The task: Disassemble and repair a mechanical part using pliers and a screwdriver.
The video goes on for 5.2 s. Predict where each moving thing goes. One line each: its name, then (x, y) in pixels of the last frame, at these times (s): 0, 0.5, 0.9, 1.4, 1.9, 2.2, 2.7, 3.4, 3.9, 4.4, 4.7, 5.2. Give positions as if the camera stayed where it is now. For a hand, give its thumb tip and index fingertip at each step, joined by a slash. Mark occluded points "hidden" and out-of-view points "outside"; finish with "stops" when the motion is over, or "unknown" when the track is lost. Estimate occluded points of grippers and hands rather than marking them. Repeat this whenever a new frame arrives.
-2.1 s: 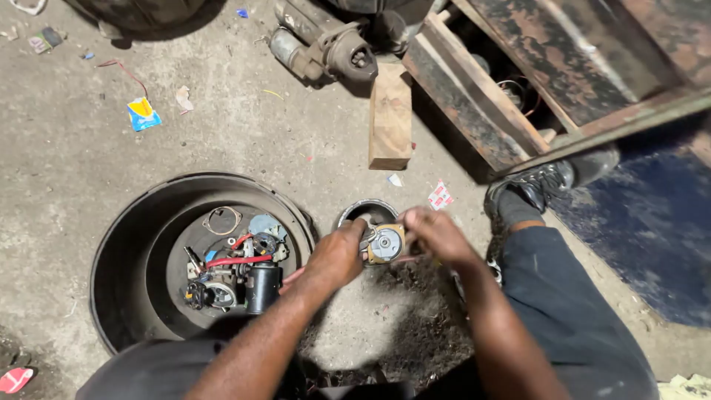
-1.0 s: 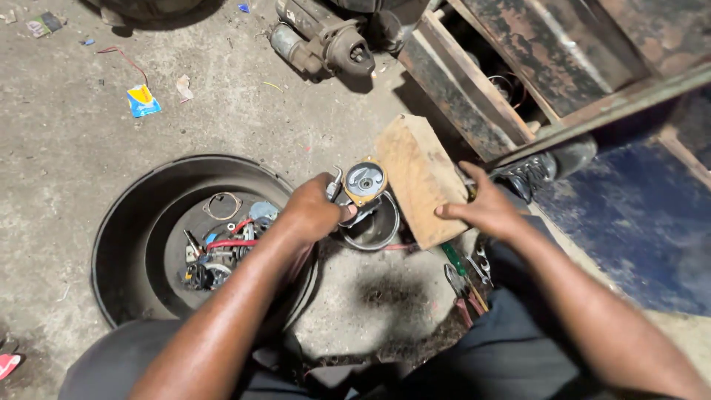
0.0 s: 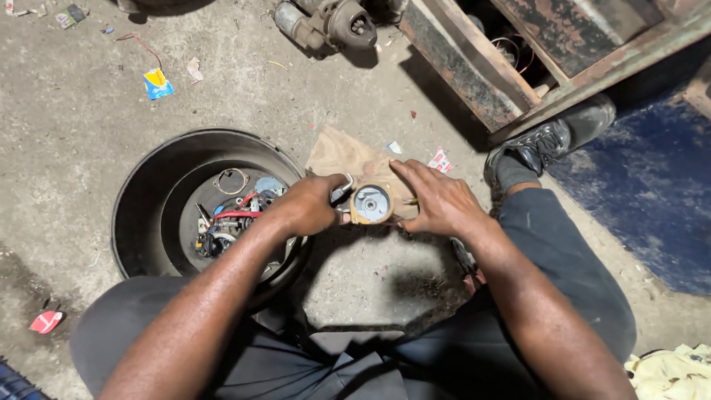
metal gear housing with tan gasket: (369, 204) (358, 171) (374, 177) (376, 165) (395, 192) (393, 190) (404, 182) (399, 181) (396, 182) (398, 182) (395, 180) (385, 173)
red-handled pliers: (337, 192) (316, 172) (290, 206) (339, 178) (353, 182) (359, 174) (374, 156) (356, 345) (356, 259) (364, 232) (364, 233) (399, 201)
yellow-handled screwdriver: hidden (466, 199) (412, 192) (441, 185) hidden hidden hidden hidden hidden hidden hidden hidden
left hand: (342, 220)/(342, 178) (348, 202)/(325, 157) (338, 196)/(353, 174) (359, 191)/(344, 158) (370, 199)/(374, 172) (372, 190)/(382, 162) (386, 175)/(395, 153) (376, 373)/(371, 327) (378, 297)/(363, 260) (376, 274)/(336, 224) (370, 255)/(356, 239) (429, 218)/(413, 220)
right hand: (404, 228)/(396, 159) (398, 224)/(399, 155) (396, 222)/(402, 150) (432, 185)/(423, 156) (397, 224)/(399, 165) (388, 218)/(403, 166) (392, 211)/(413, 157) (387, 210)/(405, 159) (382, 208)/(405, 160) (389, 204)/(410, 160) (384, 204)/(407, 161) (413, 173)/(402, 172)

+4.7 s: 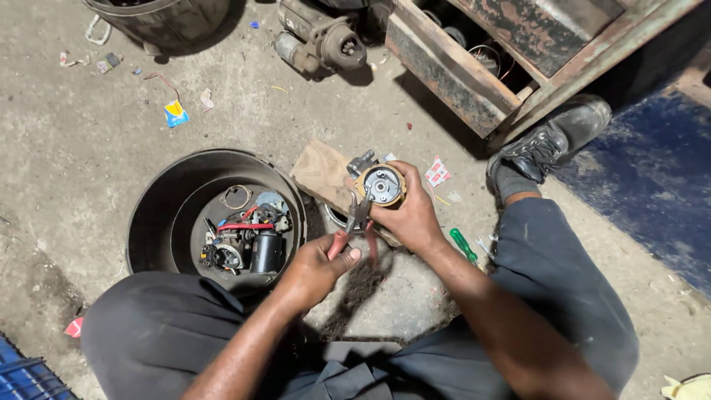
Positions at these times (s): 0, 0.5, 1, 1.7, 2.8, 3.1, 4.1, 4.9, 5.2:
red-handled pliers: (353, 236) (381, 204) (353, 219) (319, 225) (332, 206) (331, 206) stops
left hand: (357, 256)/(348, 242) (408, 219)/(398, 222) (367, 223)/(354, 208) (308, 258)/(308, 221) (331, 222)/(319, 193) (331, 222)/(319, 193) (322, 219)/(315, 192) (322, 222)/(313, 193) (332, 220)/(312, 197)
right hand: (370, 207)/(391, 165) (400, 177)/(391, 176) (362, 208)/(388, 163) (360, 213)/(378, 162) (359, 209)/(375, 158) (359, 208)/(375, 159) (361, 203)/(370, 159) (364, 194)/(369, 160) (364, 193)/(369, 159)

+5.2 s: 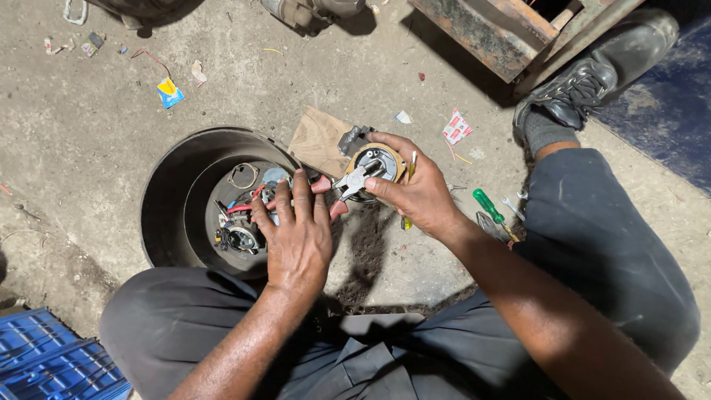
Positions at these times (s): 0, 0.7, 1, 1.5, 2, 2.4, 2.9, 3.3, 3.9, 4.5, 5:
left hand: (337, 212)/(312, 189) (330, 212)/(312, 187) (330, 212)/(312, 189) (323, 215)/(315, 184) (330, 209)/(322, 178) (323, 211)/(321, 178) (319, 210)/(321, 172) (320, 210)/(320, 175) (319, 211)/(319, 178) stops
right hand: (367, 182)/(370, 140) (365, 183)/(371, 139) (366, 181)/(371, 139) (367, 180)/(372, 139) (367, 182)/(372, 140) (367, 182)/(371, 142) (367, 182)/(371, 141) (367, 181)/(371, 142) (368, 182)/(370, 146) (366, 183)/(371, 144) (362, 200)/(372, 143)

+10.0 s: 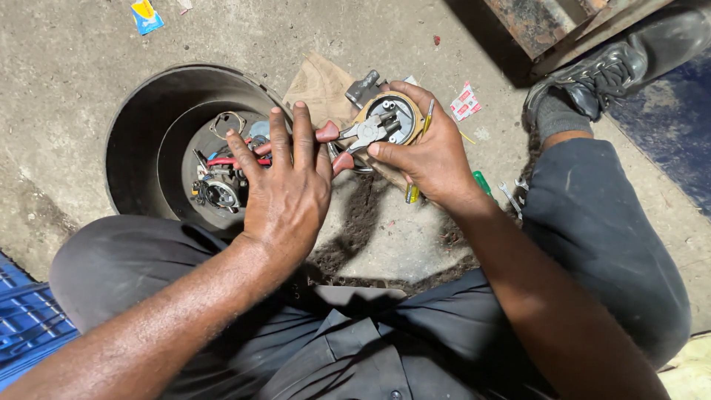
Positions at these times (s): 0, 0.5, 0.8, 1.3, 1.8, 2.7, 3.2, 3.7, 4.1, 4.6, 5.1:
left hand: (322, 171)/(315, 132) (325, 171)/(315, 139) (332, 168)/(314, 133) (316, 176)/(319, 139) (314, 176)/(321, 137) (318, 175)/(318, 140) (318, 178)/(320, 150) (324, 172)/(323, 141) (310, 178)/(320, 141) (292, 190)/(324, 134) (296, 197)/(316, 142)
right hand: (372, 148)/(390, 89) (373, 148)/(389, 89) (376, 142)/(389, 90) (378, 145)/(388, 97) (377, 140)/(388, 95) (380, 133)/(389, 97) (379, 137)/(389, 98) (381, 133)/(394, 93) (380, 133)/(392, 96) (373, 143)/(388, 97) (371, 150)/(387, 95)

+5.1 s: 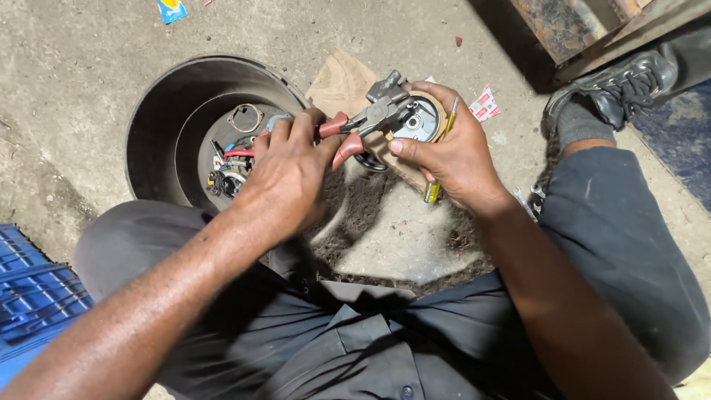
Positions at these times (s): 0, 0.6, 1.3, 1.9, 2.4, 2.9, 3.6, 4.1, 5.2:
metal gear housing with tan gasket: (413, 117) (405, 117) (404, 117) (406, 117) (407, 117) (407, 123) (410, 121) (402, 122) (410, 150)
red-handled pliers: (343, 134) (348, 142) (353, 146) (355, 148) (357, 145) (356, 147) (354, 142) (302, 79) (397, 87)
yellow-handled screwdriver: (443, 151) (439, 153) (438, 153) (438, 155) (439, 152) (437, 159) (441, 158) (436, 155) (455, 169)
left hand: (315, 189)/(338, 135) (350, 166)/(343, 125) (346, 175)/(333, 133) (355, 168)/(326, 139) (328, 175)/(328, 149) (334, 174)/(331, 131) (339, 169)/(338, 129) (311, 132)/(298, 80) (389, 123)/(373, 118)
right hand: (393, 144)/(411, 91) (390, 151)/(409, 87) (393, 153)/(408, 89) (392, 151)/(413, 88) (392, 148)/(409, 89) (390, 156)/(406, 96) (394, 155)/(412, 92) (391, 156)/(413, 91) (423, 133)/(415, 116)

